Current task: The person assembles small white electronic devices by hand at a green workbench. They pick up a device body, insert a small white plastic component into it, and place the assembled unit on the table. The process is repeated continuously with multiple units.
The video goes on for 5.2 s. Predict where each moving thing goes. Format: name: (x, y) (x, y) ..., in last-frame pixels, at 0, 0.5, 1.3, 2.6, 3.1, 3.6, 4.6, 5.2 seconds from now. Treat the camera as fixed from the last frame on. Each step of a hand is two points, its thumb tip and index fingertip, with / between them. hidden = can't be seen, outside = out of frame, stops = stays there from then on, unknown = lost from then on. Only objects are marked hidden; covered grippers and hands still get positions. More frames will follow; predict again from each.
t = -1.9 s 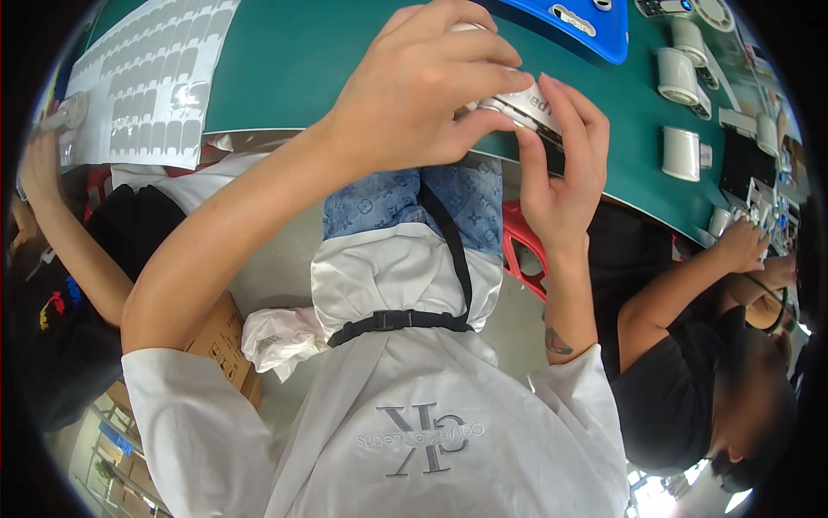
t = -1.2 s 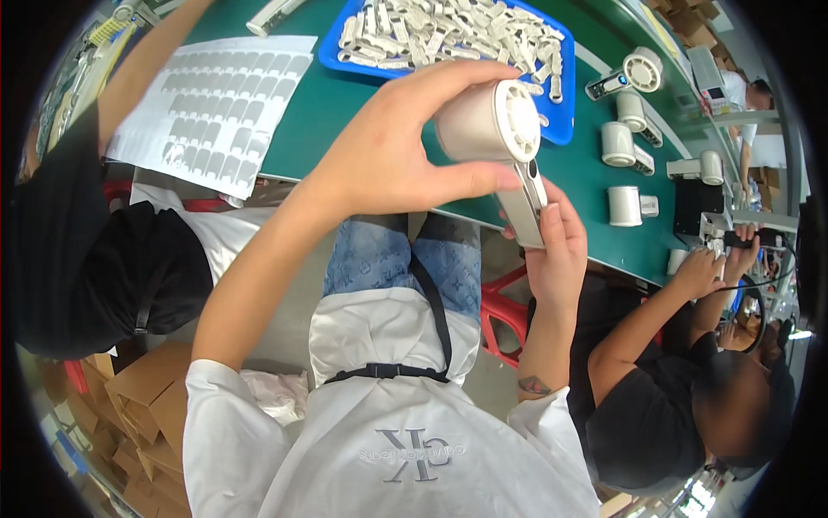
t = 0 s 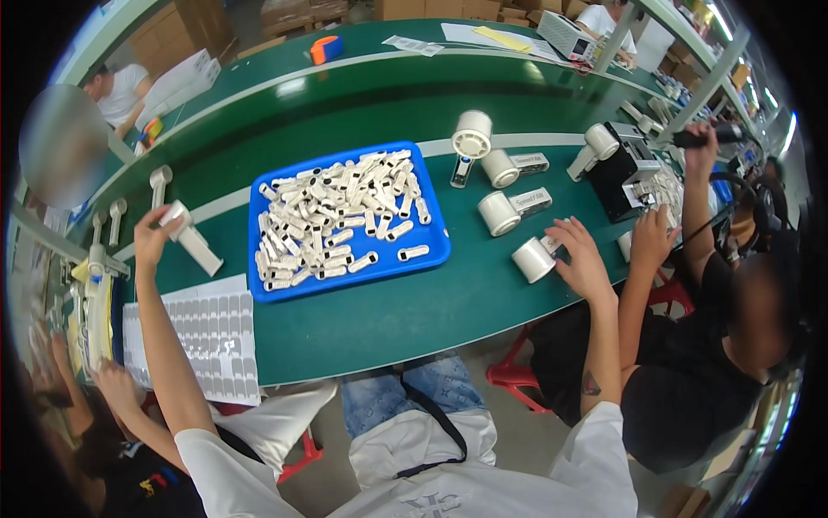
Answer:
white handheld fan: (540, 256) (485, 299) (416, 312) (387, 314) (383, 318) (400, 326) (371, 327) (147, 242)
small white plastic cover: hidden hidden (443, 271) (402, 302) (396, 309) (411, 324) (408, 328) hidden
left hand: (176, 215)/(168, 205) (248, 196)/(244, 187) (414, 288)/(417, 280) (383, 325)/(383, 300) (385, 324)/(385, 301) (397, 341)/(393, 320) (379, 331)/(342, 292) (171, 247)/(166, 263)
right hand: (560, 263)/(549, 231) (494, 323)/(489, 289) (443, 279)/(429, 256) (412, 306)/(409, 294) (409, 310)/(406, 301) (422, 329)/(406, 298) (421, 330)/(408, 300) (540, 231)/(533, 201)

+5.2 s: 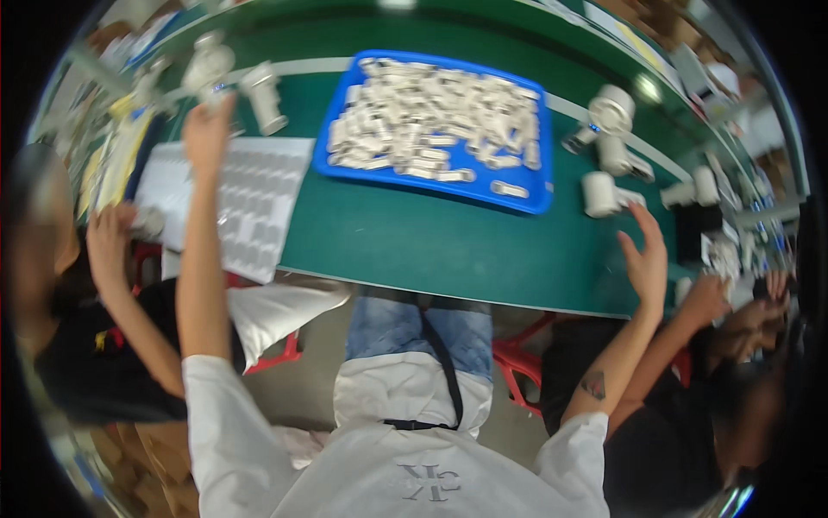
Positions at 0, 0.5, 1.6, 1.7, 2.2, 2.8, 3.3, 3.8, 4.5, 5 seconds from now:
white handheld fan: (211, 75) (217, 107) (217, 107) (217, 107) (217, 107) (217, 107) (217, 107) (217, 107) (217, 107) hidden
white handheld fan: (608, 196) (603, 223) (478, 244) (478, 244) (488, 245) (467, 237) (472, 242) (486, 236) (482, 265) (478, 262)
small white plastic cover: hidden hidden (525, 136) (540, 186) (589, 288) (491, 236) (491, 240) (491, 238) (474, 278) (475, 273)
left hand: (235, 91)/(221, 109) (219, 86)/(200, 92) (532, 147)/(538, 128) (546, 183)/(553, 160) (496, 242)/(495, 207) (460, 252)/(472, 222) (469, 252)/(476, 228) (462, 246)/(474, 230) (459, 280)/(466, 258) (465, 279)/(473, 249)
right hand: (625, 233)/(632, 202) (606, 254)/(610, 219) (538, 224)/(539, 199) (542, 222)/(545, 187) (597, 299)/(566, 254) (495, 246)/(497, 226) (495, 246)/(494, 229) (498, 253)/(498, 220) (476, 285)/(484, 237) (480, 283)/(485, 241)

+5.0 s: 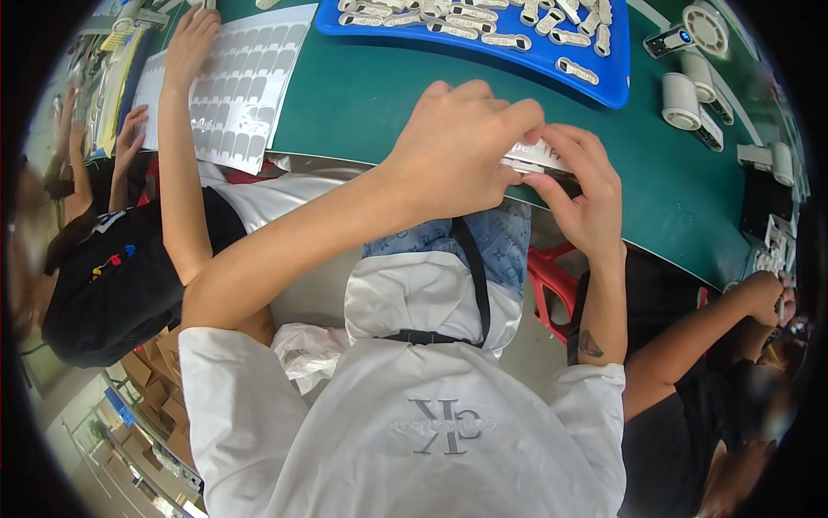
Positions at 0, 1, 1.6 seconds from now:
left hand: (508, 173)/(523, 135) (492, 162)/(498, 127) (488, 161)/(509, 116)

